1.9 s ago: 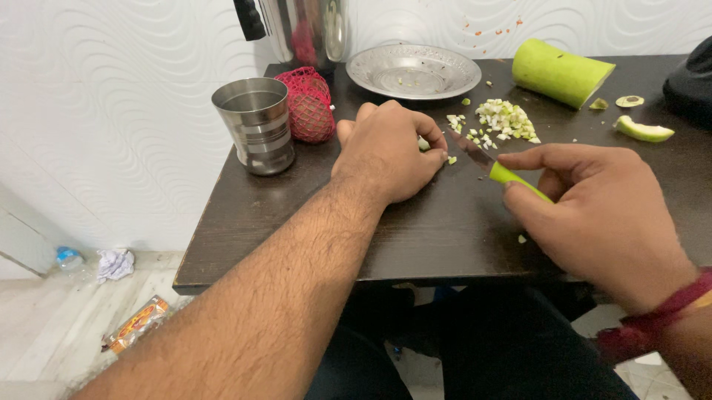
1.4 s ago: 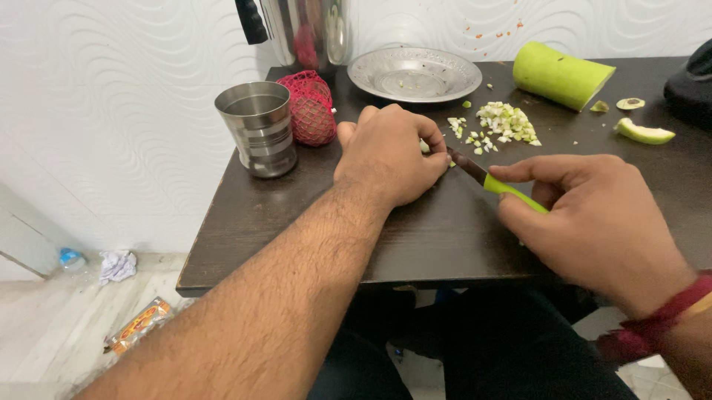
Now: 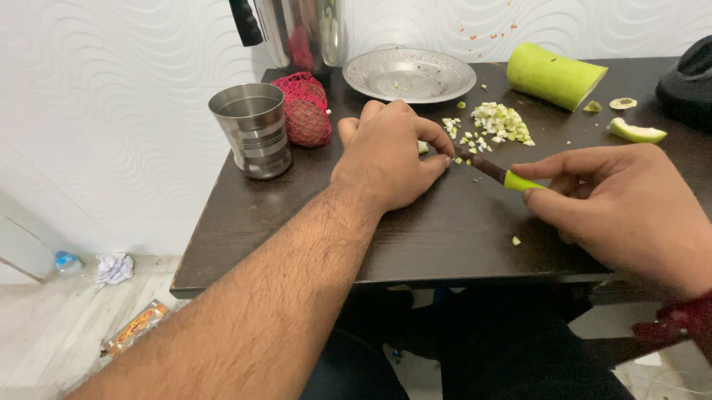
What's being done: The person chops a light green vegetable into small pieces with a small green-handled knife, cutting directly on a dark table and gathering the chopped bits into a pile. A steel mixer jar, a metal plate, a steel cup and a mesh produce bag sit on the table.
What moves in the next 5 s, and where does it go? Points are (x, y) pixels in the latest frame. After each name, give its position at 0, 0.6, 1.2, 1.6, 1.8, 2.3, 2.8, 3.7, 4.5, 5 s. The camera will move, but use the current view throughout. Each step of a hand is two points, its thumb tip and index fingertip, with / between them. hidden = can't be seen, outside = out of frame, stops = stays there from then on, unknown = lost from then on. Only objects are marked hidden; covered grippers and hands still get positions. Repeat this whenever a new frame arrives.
small green-handled knife: (512, 180) (511, 180) (508, 175) (548, 156) (526, 177) (529, 178) (522, 182) (508, 178) (479, 174) (496, 156)
left hand: (444, 167)/(448, 163) (438, 155)/(445, 128) (468, 167)/(469, 149) (441, 155)/(452, 144) (425, 145)/(445, 121) (399, 126)/(411, 115) (418, 157)/(435, 157) (419, 149)/(420, 155) (404, 143)/(403, 97) (392, 138)/(407, 101)
right hand: (531, 198)/(525, 179) (539, 196)/(527, 184) (529, 192)/(521, 174) (570, 168)/(563, 146) (556, 196)/(546, 181) (556, 192)/(558, 188) (548, 196)/(545, 189) (539, 196)/(540, 184) (506, 190)/(506, 179) (516, 165)/(519, 161)

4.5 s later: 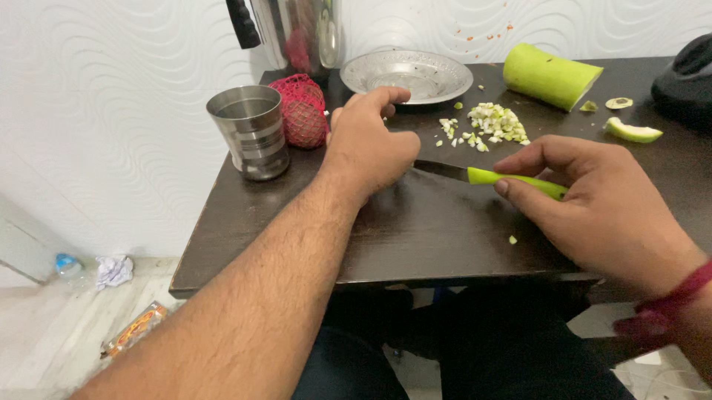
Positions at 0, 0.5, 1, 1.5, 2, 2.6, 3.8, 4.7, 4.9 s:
small green-handled knife: (478, 176) (495, 157) (506, 152) (477, 165) (487, 158) (484, 163) (448, 158) (478, 156) (458, 164)
left hand: (404, 144)/(403, 98) (392, 139)/(407, 103) (404, 160)/(414, 146) (401, 154)/(398, 158) (403, 156)/(399, 152) (403, 155)/(407, 153) (401, 148)/(399, 152) stops
right hand: (505, 191)/(505, 181) (515, 166)/(518, 162) (527, 165)/(531, 159) (501, 179)/(487, 159) (511, 172)/(505, 153) (508, 176)/(501, 156) (455, 165)/(448, 147) (490, 176)/(486, 157) (475, 179)/(467, 162)

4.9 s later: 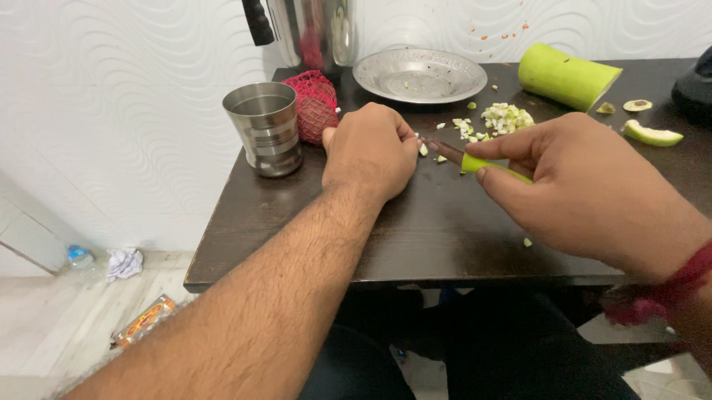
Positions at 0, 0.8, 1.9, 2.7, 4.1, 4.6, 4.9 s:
small green-handled knife: (469, 163) (476, 169) (478, 169) (520, 159) (478, 179) (472, 168) (464, 172)
left hand: (414, 144)/(409, 149) (412, 159)/(437, 156) (419, 158)/(434, 135) (408, 152)/(434, 137) (411, 152)/(412, 155) stops
right hand: (487, 179)/(479, 162) (493, 187)/(480, 165) (490, 187)/(479, 165) (543, 173)/(534, 151) (509, 204)/(493, 178) (494, 187)/(482, 164) (473, 186)/(461, 163)

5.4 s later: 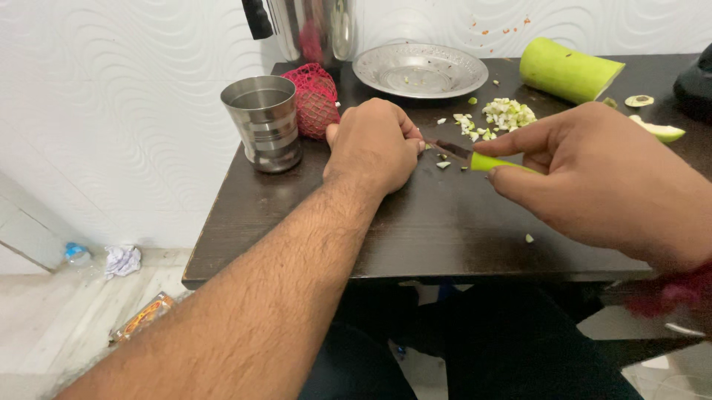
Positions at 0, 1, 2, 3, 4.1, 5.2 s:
small green-handled knife: (478, 162) (537, 154) (470, 179) (471, 178) (498, 178) (509, 175)
left hand: (417, 148)/(415, 151) (441, 163)/(452, 151) (422, 154)/(422, 156) (419, 153)/(423, 158) (443, 163)/(430, 163) (439, 168)/(439, 169)
right hand: (502, 182)/(491, 164) (560, 171)/(546, 149) (475, 195)/(468, 165) (487, 197)/(479, 173) (528, 198)/(519, 173) (534, 193)/(526, 172)

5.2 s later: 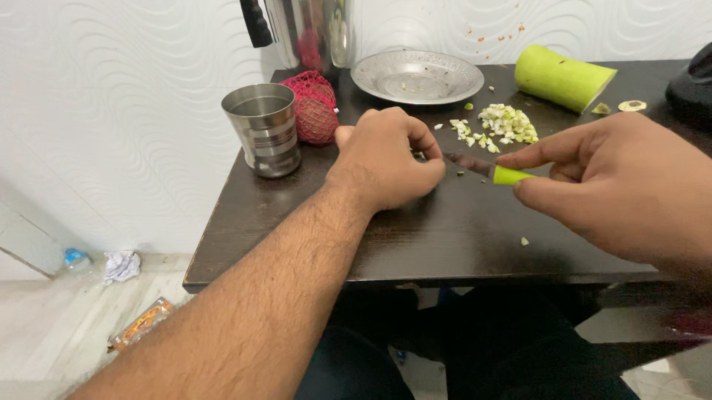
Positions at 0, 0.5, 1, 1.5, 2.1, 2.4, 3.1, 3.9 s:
small green-handled knife: (501, 176) (488, 180) (487, 189) (486, 177) (484, 173) (478, 181) (511, 186) (489, 191)
left hand: (432, 170)/(431, 171) (425, 166)/(428, 170) (422, 161)/(418, 165) (414, 158)/(416, 160) (417, 163)/(417, 166) (422, 163)/(419, 165) (430, 163)/(447, 160) (380, 113)/(390, 110)
right hand: (525, 194)/(517, 172) (519, 202)/(511, 181) (510, 211)/(501, 188) (516, 195)/(509, 175) (511, 193)/(504, 172) (500, 204)/(491, 179) (539, 194)/(526, 189) (514, 206)/(489, 181)

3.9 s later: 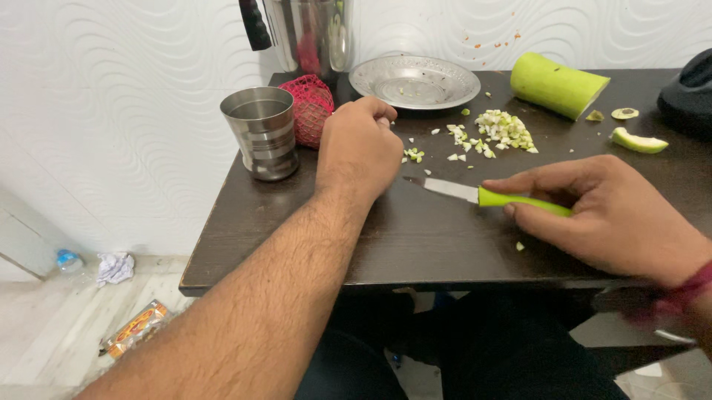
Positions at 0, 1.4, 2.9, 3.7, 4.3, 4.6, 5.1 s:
small green-handled knife: (487, 198) (471, 157) (426, 145) (530, 160) (568, 139) (512, 166) (455, 157)
small wedge of light green gourd: hidden hidden hidden hidden (381, 152) (384, 152) (408, 154)
pile of chopped gourd bits: (500, 131) (500, 131) (518, 131) (503, 128) (497, 126) stops
left hand: (381, 119)/(390, 116) (404, 174)/(433, 145) (394, 145)/(389, 88) (390, 161)/(404, 123) (386, 163)/(397, 131) (378, 162)/(380, 133) (404, 148)/(400, 144)
right hand: (512, 213)/(487, 187) (489, 175)/(491, 153) (429, 159)/(435, 143) (552, 176)/(550, 157) (587, 155)/(587, 140) (532, 182)/(532, 168) (469, 168)/(460, 150)

